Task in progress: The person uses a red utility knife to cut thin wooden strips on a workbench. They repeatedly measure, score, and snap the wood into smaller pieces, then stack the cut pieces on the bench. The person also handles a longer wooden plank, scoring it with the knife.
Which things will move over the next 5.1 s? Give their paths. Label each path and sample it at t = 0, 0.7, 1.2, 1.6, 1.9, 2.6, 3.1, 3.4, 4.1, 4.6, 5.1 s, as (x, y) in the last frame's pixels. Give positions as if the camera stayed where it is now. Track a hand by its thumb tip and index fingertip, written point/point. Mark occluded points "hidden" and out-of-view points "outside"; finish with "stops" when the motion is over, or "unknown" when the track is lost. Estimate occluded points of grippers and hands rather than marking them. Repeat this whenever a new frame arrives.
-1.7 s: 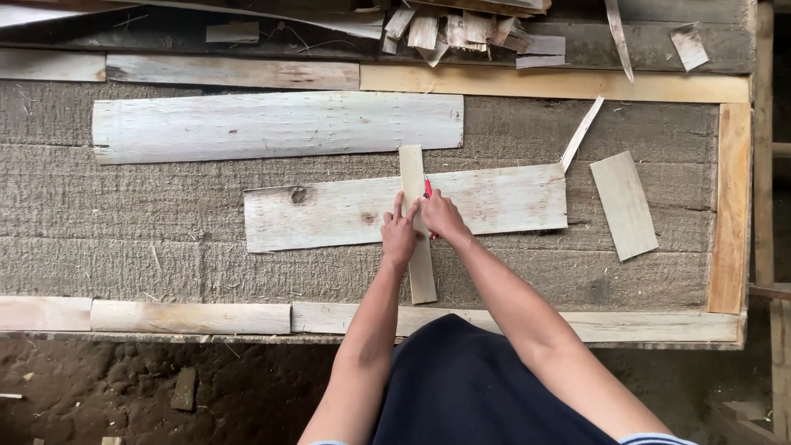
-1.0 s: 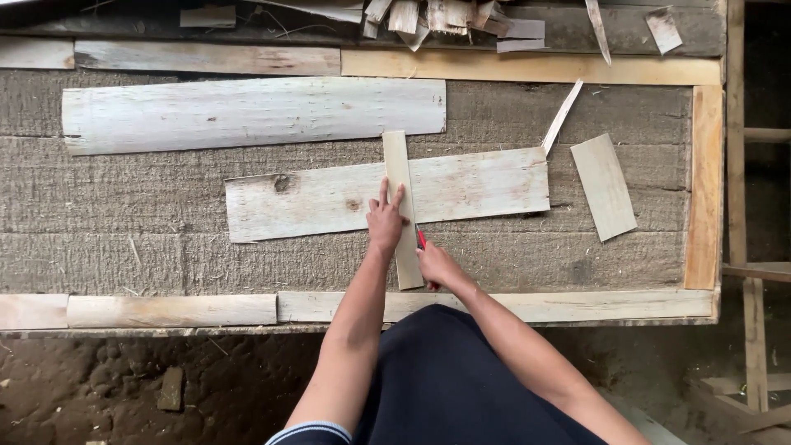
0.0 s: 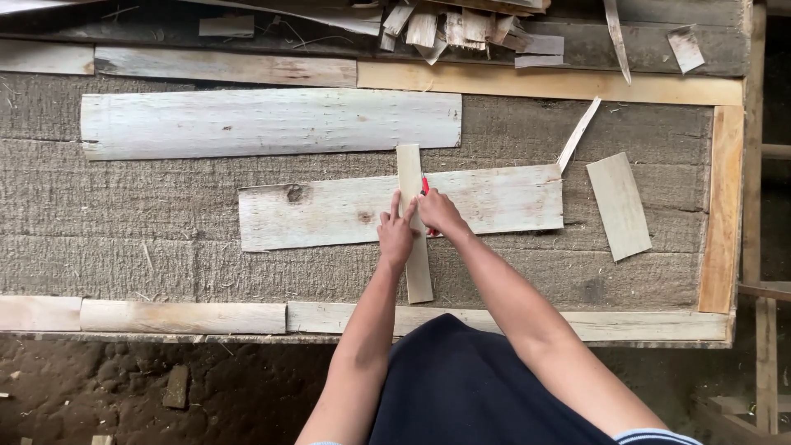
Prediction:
red utility knife: (426, 190) (431, 251) (439, 254) (436, 195) (428, 190) (426, 211) (437, 268) (471, 273) (550, 284) (561, 283) (561, 283)
narrow wooden straightedge strip: (414, 224) (413, 222) (413, 221) (413, 221) (413, 222) (413, 222) (413, 221) (414, 222) (475, 254) stops
left hand: (418, 235)/(416, 200) (418, 234)/(414, 199) (417, 233)/(413, 199) (418, 233)/(413, 198) (418, 233)/(414, 199) (415, 233)/(415, 199) (419, 231)/(416, 198) (429, 236)/(402, 211) (472, 274)/(475, 237) (462, 263)/(459, 239) (423, 218)/(417, 201)
right hand: (418, 196)/(426, 206) (423, 261)/(431, 267) (432, 257)/(437, 282) (431, 199)/(440, 206) (422, 195)/(431, 202) (419, 224)/(427, 227) (428, 279)/(435, 287) (465, 279)/(470, 285) (558, 279)/(565, 269) (560, 220)/(576, 210) (578, 203)/(573, 208)

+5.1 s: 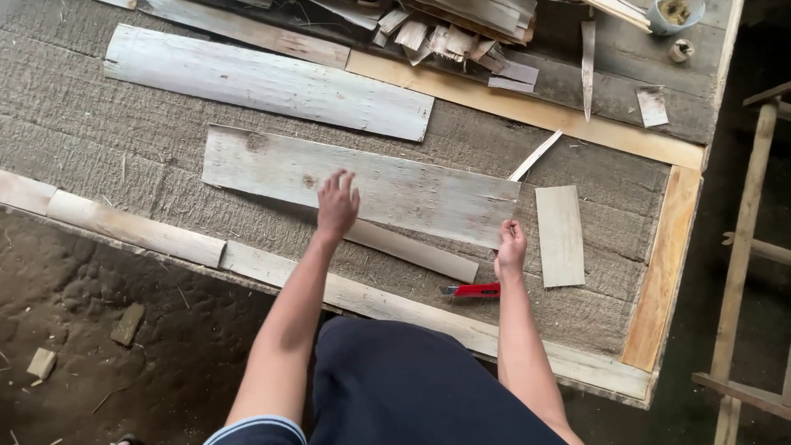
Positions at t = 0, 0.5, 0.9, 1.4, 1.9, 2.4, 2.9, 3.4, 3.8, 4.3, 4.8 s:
pale veneer sheet with knot hole: (360, 187) (348, 199) (363, 196) (326, 168) (326, 129) (386, 170) (384, 186) (377, 197) (377, 196) (377, 195) (354, 192)
left hand: (357, 191)/(355, 174) (348, 151)/(333, 172) (340, 131)/(327, 163) (337, 168)/(331, 181) (364, 199)/(348, 200) (318, 196)/(344, 176) (321, 215)/(331, 154) (330, 204)/(335, 154) (325, 189)/(316, 162) (326, 173)/(317, 161) (333, 165)/(339, 155)
right hand: (511, 220)/(506, 223) (520, 236)/(516, 236) (497, 233)/(494, 228) (420, 191)/(389, 211) (405, 189)/(414, 189) (413, 181)/(426, 177) (411, 200)/(424, 197) (413, 204)/(424, 204) (411, 204)/(420, 207) (410, 203)/(415, 207) (420, 210)/(425, 211)

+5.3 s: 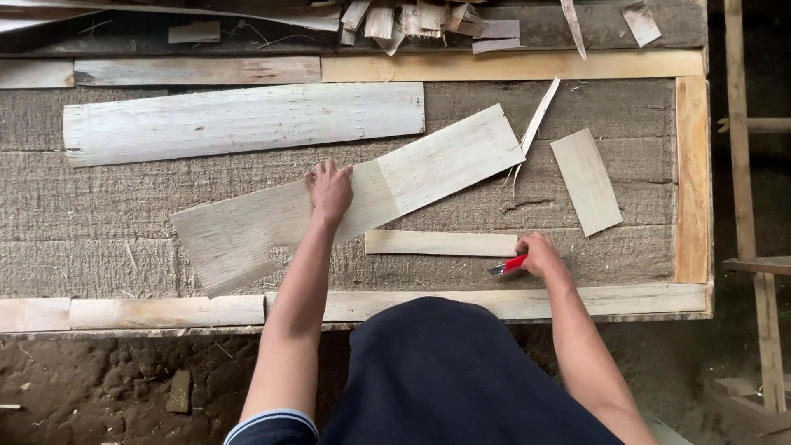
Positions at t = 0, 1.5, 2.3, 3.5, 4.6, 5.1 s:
red utility knife: (512, 265) (383, 171) (386, 174) (396, 200) (457, 236) (469, 242)
pale veneer sheet with knot hole: (358, 198) (364, 204) (364, 205) (364, 205) (372, 192) (381, 190)
left hand: (346, 184)/(349, 173) (351, 192)/(346, 175) (351, 191)/(347, 177) (351, 194)/(345, 182) (349, 180)/(339, 180) (365, 171)/(354, 176)
right hand: (525, 268)/(516, 252) (383, 184)/(391, 186) (385, 186)/(392, 187) (394, 211)/(400, 211) (458, 250)/(469, 245) (461, 181)/(453, 190)

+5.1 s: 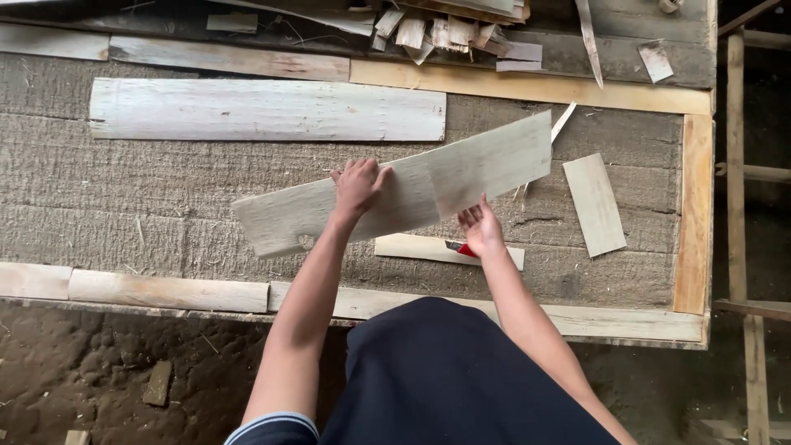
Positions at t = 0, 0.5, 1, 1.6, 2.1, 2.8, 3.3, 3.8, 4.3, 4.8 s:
pale veneer sheet with knot hole: (398, 193) (288, 194) (279, 201) stops
wide rectangular veneer piece: hidden (526, 154) (485, 173) (454, 209) (475, 180) (535, 195) (531, 189) (539, 180) stops
small rectangular veneer piece: (595, 205) (595, 205) (595, 205) (595, 205) (589, 204) (618, 241) (594, 253) (594, 253) (594, 255) (584, 254)
left hand: (389, 170)/(377, 175) (369, 168)/(354, 168) (411, 197)/(400, 182) (384, 220)/(380, 212) (433, 227)/(428, 223) (475, 228)/(478, 226) (470, 211)/(472, 211) (520, 254)/(524, 246) (547, 266)/(538, 251) (551, 270)/(545, 257)
right hand: (482, 189)/(471, 198) (499, 198)/(504, 193) (466, 223)/(470, 218) (497, 254)/(498, 241) (598, 254)/(636, 240) (679, 264)/(686, 269) (646, 295)/(648, 282) (625, 312)/(628, 304) (655, 276)/(663, 262) (663, 278)/(659, 262)

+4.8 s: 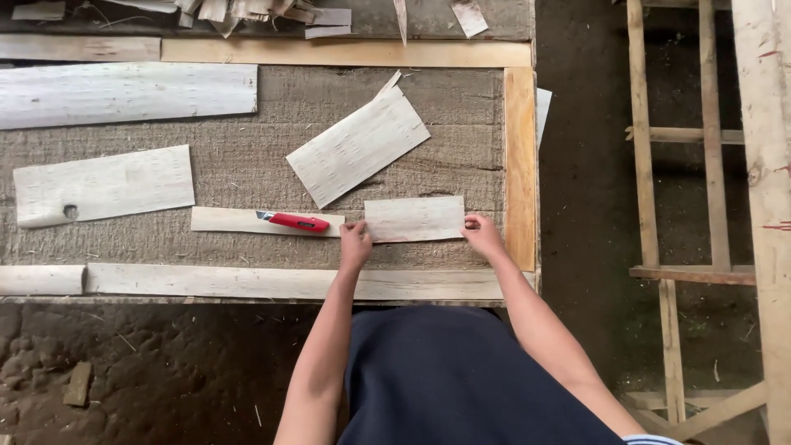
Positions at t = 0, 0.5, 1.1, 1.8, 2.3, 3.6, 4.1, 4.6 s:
wide rectangular veneer piece: (358, 147) (358, 147) (358, 147) (358, 147) (358, 147) (360, 145) (362, 140) (424, 183)
small rectangular veneer piece: (414, 219) (447, 235) (453, 243) (453, 248) stops
left hand: (367, 235)/(365, 222) (396, 245)/(398, 235) (404, 255)/(404, 245) (405, 259)/(405, 247) (406, 260)/(405, 246) (334, 193)/(301, 192) (319, 180)/(308, 178) (362, 196)/(357, 189)
right hand: (461, 234)/(463, 218) (502, 247)/(499, 239) (503, 255)/(503, 246) (507, 255)/(506, 251) (507, 257)/(506, 252) (497, 240)/(497, 237) (492, 231)/(494, 227) (507, 196)/(505, 189)

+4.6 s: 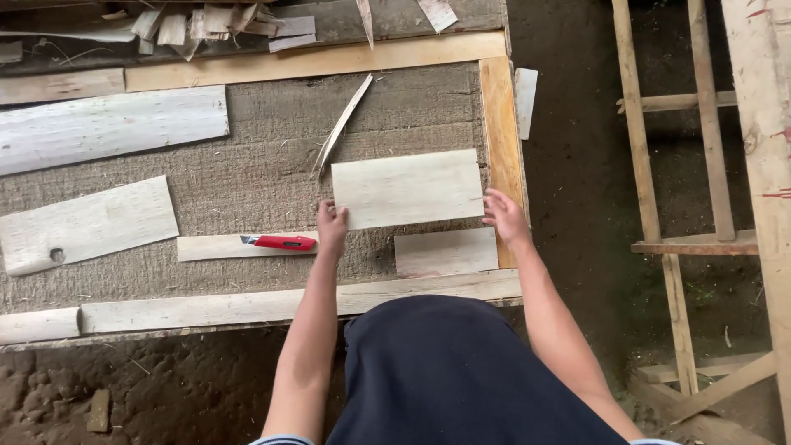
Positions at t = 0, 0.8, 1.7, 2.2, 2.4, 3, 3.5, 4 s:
red utility knife: (281, 244) (281, 244) (281, 244) (281, 244) (281, 244) (277, 242) (296, 244) (295, 266)
wide rectangular veneer piece: (407, 189) (419, 201) stops
left hand: (344, 209)/(339, 202) (368, 223)/(350, 209) (371, 231)/(352, 208) (374, 232)/(354, 208) (373, 231)/(354, 209) (297, 253)/(296, 228) (299, 257)/(300, 244) (295, 276)/(294, 262)
right hand: (489, 198)/(487, 189) (490, 213)/(491, 204) (494, 216)/(490, 206) (494, 217)/(491, 207) (493, 217)/(491, 206) (467, 230)/(469, 224) (367, 246)/(371, 230) (270, 284)/(284, 259)

